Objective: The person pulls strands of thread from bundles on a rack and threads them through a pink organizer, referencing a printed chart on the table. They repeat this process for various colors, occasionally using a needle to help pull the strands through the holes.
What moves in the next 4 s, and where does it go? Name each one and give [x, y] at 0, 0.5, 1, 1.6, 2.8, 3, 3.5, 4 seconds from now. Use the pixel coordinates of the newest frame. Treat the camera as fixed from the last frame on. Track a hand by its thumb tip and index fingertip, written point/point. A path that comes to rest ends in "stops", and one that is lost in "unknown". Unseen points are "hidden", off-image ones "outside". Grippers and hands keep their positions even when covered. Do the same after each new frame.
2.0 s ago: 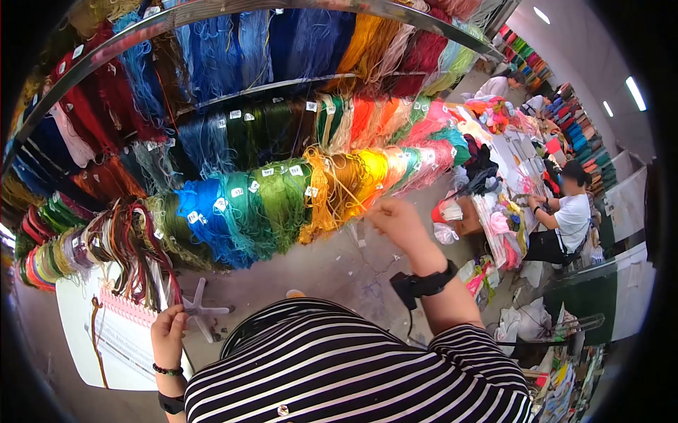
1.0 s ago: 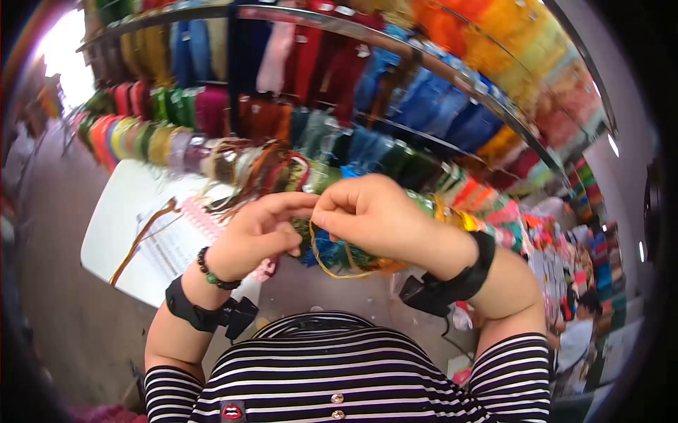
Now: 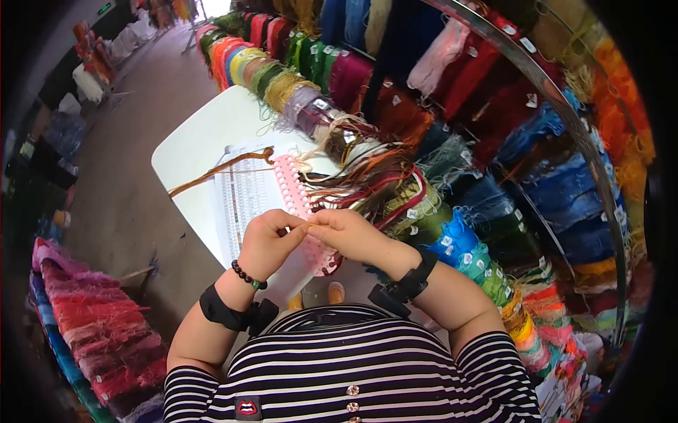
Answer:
pink thread organizer: [299, 203] [302, 216] [301, 215] [300, 215] [302, 217] [299, 214] [302, 209] [302, 209]
golden orange thread strand: [308, 223] [276, 174] [281, 173] [276, 173] [197, 178] [229, 174] stops
left hand: [304, 230]/[303, 226] [257, 167]/[263, 168] [273, 164]/[271, 160] [274, 168]/[271, 160] [125, 178]/[131, 176] [157, 223]/[155, 221] [223, 257]/[199, 238] [224, 254]/[198, 232]
right hand: [309, 230]/[306, 233] [283, 169]/[289, 177] [284, 166]/[290, 177] [280, 166]/[289, 174] [292, 170]/[290, 166] [295, 180]/[294, 175] [332, 233]/[330, 232] [342, 243]/[340, 242]

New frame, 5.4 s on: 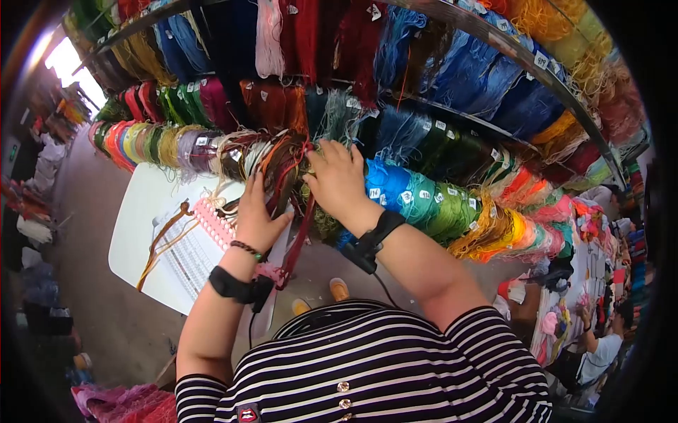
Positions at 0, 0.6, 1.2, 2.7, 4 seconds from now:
dark green thread strand: hidden hidden hidden [305, 146] [315, 177]
bunch of multicolored threads: [278, 169] [260, 172] [243, 167] stops
left hand: [279, 207]/[261, 176] [244, 199]/[234, 179] [295, 158]/[293, 157] [288, 153]/[286, 149] [276, 170]/[276, 163]
right hand: [313, 177]/[312, 155] [312, 172]/[308, 160] [323, 168]/[324, 164] [323, 167]/[322, 159] [350, 129]/[344, 135]

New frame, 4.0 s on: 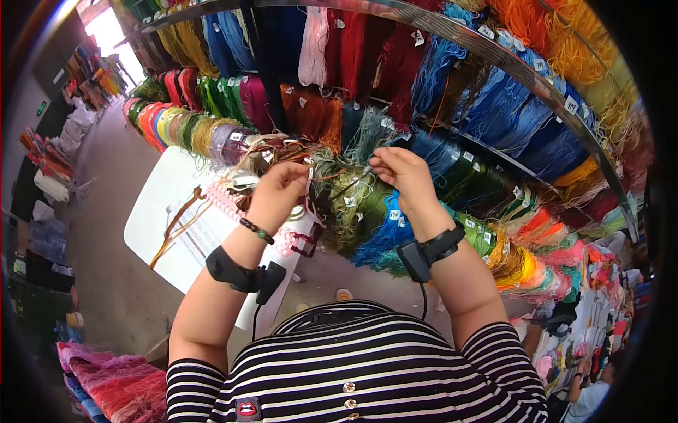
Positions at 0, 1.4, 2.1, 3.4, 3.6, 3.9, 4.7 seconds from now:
dark green thread strand: [341, 190] [321, 166] [314, 158] [133, 316] [148, 323] [162, 326] [127, 274]
left hand: [305, 178]/[306, 171] [312, 170]/[311, 172] [280, 154]/[281, 154] [107, 307]/[109, 301] [116, 307]/[117, 300] [142, 311]/[141, 292] [173, 288]/[182, 283]
right hand: [381, 150]/[375, 154] [344, 180]/[343, 168] [343, 181]/[342, 171] [138, 324]/[138, 318] [143, 311]/[149, 311] [128, 298]/[137, 293] unknown

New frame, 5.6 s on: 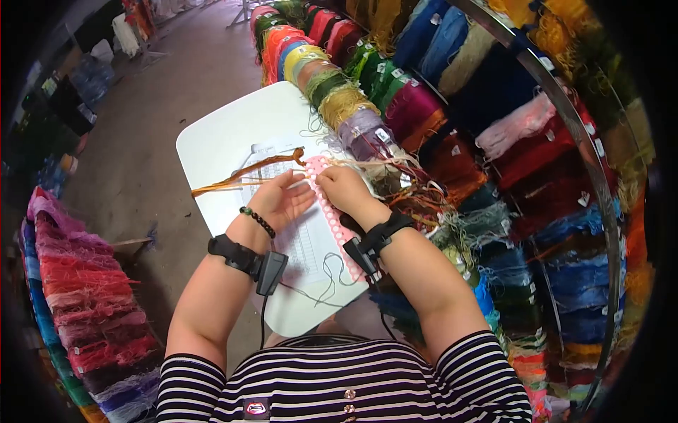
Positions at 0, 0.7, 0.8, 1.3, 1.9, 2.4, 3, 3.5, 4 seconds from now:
dark green thread strand: [326, 280] [320, 283] [320, 283] [318, 283] [315, 286] [316, 286] [238, 172] [251, 193] [251, 193]
left hand: [289, 172]/[305, 179] [315, 178]/[311, 164] [315, 179]/[311, 164] [294, 180]/[293, 170] [295, 180]/[291, 172] [313, 188]/[315, 168] [144, 154]/[156, 147] [187, 256]/[186, 249] [298, 231]/[300, 209]
right hand: [320, 178]/[322, 185] [324, 173]/[324, 183] [325, 174]/[325, 184] [319, 176]/[320, 179] [320, 182]/[322, 179] [328, 176]/[324, 175] [325, 180]/[323, 179] [329, 198]/[328, 196] [448, 241]/[461, 217]

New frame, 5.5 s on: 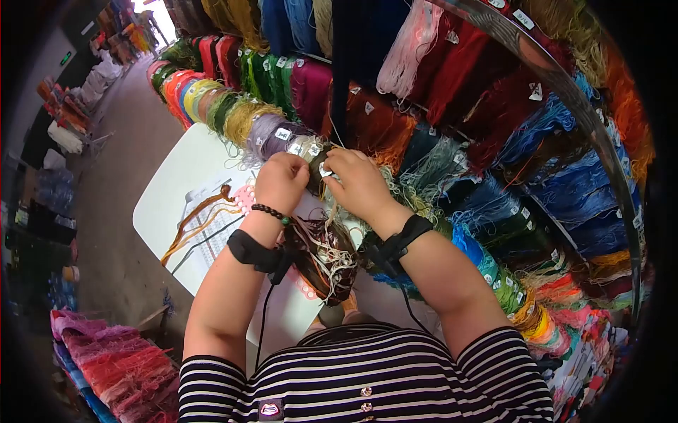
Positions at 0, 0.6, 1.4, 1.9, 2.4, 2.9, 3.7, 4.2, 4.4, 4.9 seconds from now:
dark brown thread strand: [315, 162] [311, 164] [233, 195] [151, 341] [239, 346] [244, 286] [254, 216] [254, 221] [252, 222] [230, 229]
left hand: [304, 167]/[301, 167] [304, 173]/[299, 169] [154, 236]/[157, 237] [146, 361]/[149, 363] [204, 346]/[210, 348] [231, 270]/[239, 262] [243, 221]/[237, 210] [235, 226]/[226, 216] [226, 218]/[223, 210] [199, 228]/[200, 218]
right hand: [331, 179]/[331, 166] [330, 180]/[331, 166] [330, 180]/[329, 167] [268, 246]/[251, 221] [216, 343]/[218, 338] [375, 54]/[369, 51] [249, 213]/[255, 222] [249, 216]/[251, 219] stops

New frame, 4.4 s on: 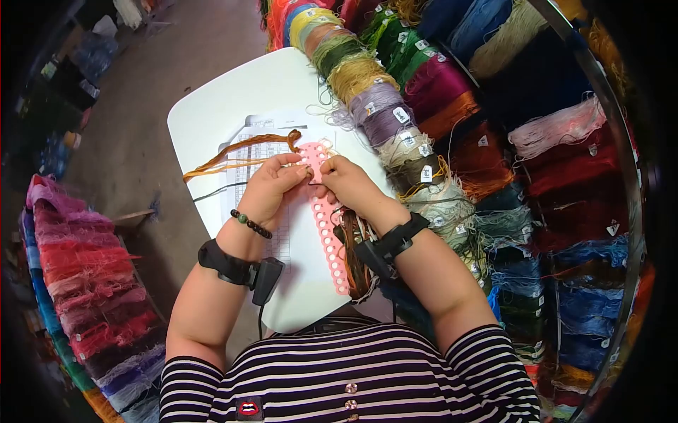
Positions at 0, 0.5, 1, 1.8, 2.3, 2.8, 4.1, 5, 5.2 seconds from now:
dark brown thread strand: [314, 183] [285, 178] [273, 175] stops
lavender thread strand: hidden hidden hidden hidden hidden hidden [380, 114] [507, 270] hidden
bunch of multicolored threads: [357, 254] [357, 254] [357, 254] [357, 244] [360, 244] [359, 249] [368, 243] stops
left hand: [301, 170]/[298, 158] [257, 163]/[262, 151] [181, 233]/[173, 217] [233, 261]/[206, 232] [236, 257]/[204, 223] [215, 242]/[190, 211] [367, 111]/[368, 112] [277, 201]/[285, 197] [289, 206]/[296, 202]
right hand: [323, 179]/[321, 176] [321, 179]/[319, 177] [343, 205]/[349, 193] [336, 248]/[351, 217] [335, 248]/[351, 217] [338, 248]/[352, 211] [413, 148]/[420, 135] unknown

